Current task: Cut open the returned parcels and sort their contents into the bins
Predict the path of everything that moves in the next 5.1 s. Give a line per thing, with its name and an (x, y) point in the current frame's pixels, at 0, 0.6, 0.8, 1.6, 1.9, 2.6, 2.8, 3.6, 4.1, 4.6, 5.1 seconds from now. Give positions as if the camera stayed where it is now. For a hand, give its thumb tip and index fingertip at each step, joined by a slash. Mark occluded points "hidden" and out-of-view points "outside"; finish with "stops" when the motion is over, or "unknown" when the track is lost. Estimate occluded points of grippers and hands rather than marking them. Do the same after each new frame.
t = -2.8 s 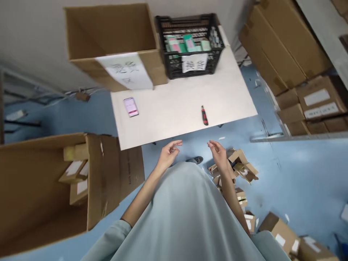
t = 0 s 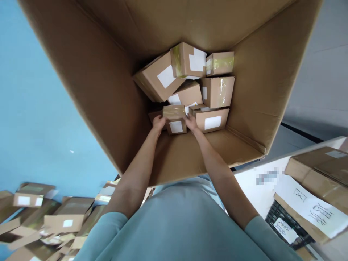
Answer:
small taped cardboard parcel: (175, 120) (204, 148) (274, 216) (257, 216) (252, 211) (248, 211) stops
right hand: (180, 114)/(183, 113) (233, 172)/(221, 151) (309, 260)/(283, 224) (248, 234)/(251, 227) (241, 227)/(242, 220) (246, 205)/(240, 192) (230, 187)/(224, 174) (214, 126)/(210, 121) (210, 114)/(208, 112) (211, 118)/(208, 115) (217, 117)/(212, 112)

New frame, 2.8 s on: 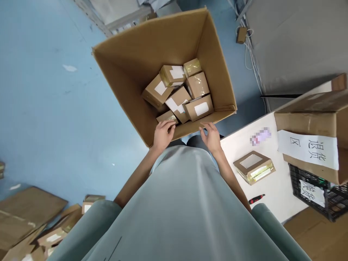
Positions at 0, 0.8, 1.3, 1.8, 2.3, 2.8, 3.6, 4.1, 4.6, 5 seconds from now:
long cardboard parcel with white labels: (200, 108) (200, 108) (198, 108) (199, 111) (199, 110) (197, 111) (182, 109) (229, 129) (310, 212) (270, 181)
left hand: (174, 126)/(177, 124) (174, 100)/(175, 97) (178, 103)/(178, 101) (187, 107)/(188, 108) (186, 107)/(188, 107) (182, 110)/(184, 109) (160, 101)/(161, 104) (218, 105)/(212, 109) (319, 216)/(313, 209) (269, 215)/(275, 205)
right hand: (201, 128)/(197, 124) (190, 102)/(187, 100) (194, 101)/(192, 100) (196, 104)/(195, 104) (201, 103)/(198, 101) (202, 99)/(205, 96) (196, 100)/(200, 102) (283, 155)/(271, 151) outside (301, 196)/(298, 194)

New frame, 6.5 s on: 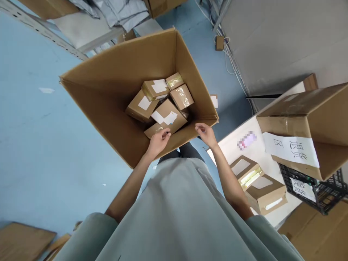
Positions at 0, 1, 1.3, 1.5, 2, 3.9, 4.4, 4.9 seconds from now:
long cardboard parcel with white labels: (266, 194) (266, 194) (266, 194) (266, 194) (266, 194) (266, 197) (268, 195) (285, 200)
wide cardboard parcel with yellow tape: (182, 96) (182, 99) (180, 98) (176, 98) (200, 132) (271, 182) (273, 183) hidden
left hand: (169, 133)/(171, 130) (174, 96)/(173, 92) (170, 92)/(169, 90) (164, 93)/(160, 91) (188, 127)/(187, 106) (262, 173)/(252, 165) (269, 183)/(258, 177) unknown
right hand: (194, 127)/(194, 125) (180, 106)/(181, 108) unknown

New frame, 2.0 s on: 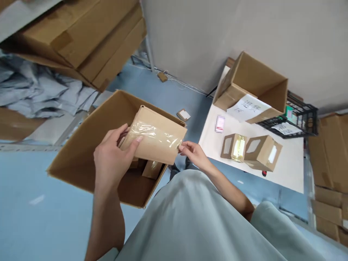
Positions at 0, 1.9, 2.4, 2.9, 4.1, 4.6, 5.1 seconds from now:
small taped cardboard parcel: (234, 147) (234, 147) (234, 147) (234, 147) (234, 147) (253, 143) (258, 144)
long cardboard parcel with white labels: (263, 152) (269, 153) (270, 151) (285, 144) (280, 143) stops
wide cardboard parcel with yellow tape: (154, 136) (259, 139) (262, 139) hidden (321, 153) (302, 152) (304, 153)
left hand: (140, 137)/(133, 126) (244, 137)/(236, 137) (256, 140)/(249, 143) unknown
right hand: (177, 146)/(178, 149) (278, 161)/(273, 162) (280, 159)/(273, 159) (301, 147)/(293, 146) (333, 163)/(326, 157) (306, 156)/(304, 152) (279, 144)/(275, 139)

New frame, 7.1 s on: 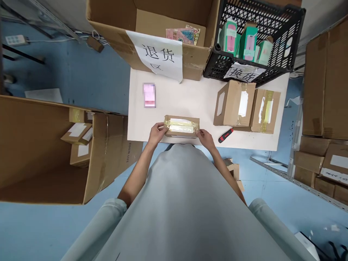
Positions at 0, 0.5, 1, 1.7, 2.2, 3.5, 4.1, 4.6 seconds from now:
small taped cardboard parcel: (182, 127) (182, 133) (192, 133) (181, 134) (168, 133) (181, 137) (181, 123) (178, 133)
left hand: (167, 128)/(165, 124) (168, 132)/(166, 128) (184, 140)/(185, 134) (166, 132)/(166, 133) (149, 132)/(150, 134) (166, 141)/(166, 140) (164, 117)/(165, 118) (164, 131)/(164, 131)
right hand: (196, 131)/(196, 132) (196, 131)/(197, 129) (210, 130)/(208, 135) (198, 133)/(197, 135) (167, 133)/(174, 135) (196, 140)/(199, 141) (198, 117)/(199, 121) (196, 131)/(197, 134)

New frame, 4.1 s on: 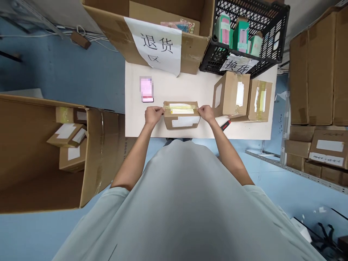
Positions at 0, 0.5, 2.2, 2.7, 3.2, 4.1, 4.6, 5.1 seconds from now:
small taped cardboard parcel: (182, 115) (180, 124) (191, 116) (190, 116) (177, 120) (174, 120) stops
long cardboard parcel with white labels: (232, 95) (232, 95) (218, 86) (215, 84) stops
wide cardboard parcel with yellow tape: (259, 100) (259, 100) (248, 86) (245, 84) stops
red and black utility knife: (225, 125) (225, 125) (225, 125) (226, 125) (221, 131) (170, 121) stops
left hand: (164, 109)/(164, 111) (164, 124)/(165, 124) (221, 99)/(210, 94) (202, 113)/(196, 111) (162, 119)/(160, 115) (163, 124)/(164, 119) stops
right hand: (197, 108)/(198, 113) (196, 122)/(197, 125) (250, 103)/(248, 98) (222, 125)/(229, 124) (219, 131)/(223, 128) (167, 123)/(172, 121) (170, 122)/(171, 121) (173, 120)/(172, 120)

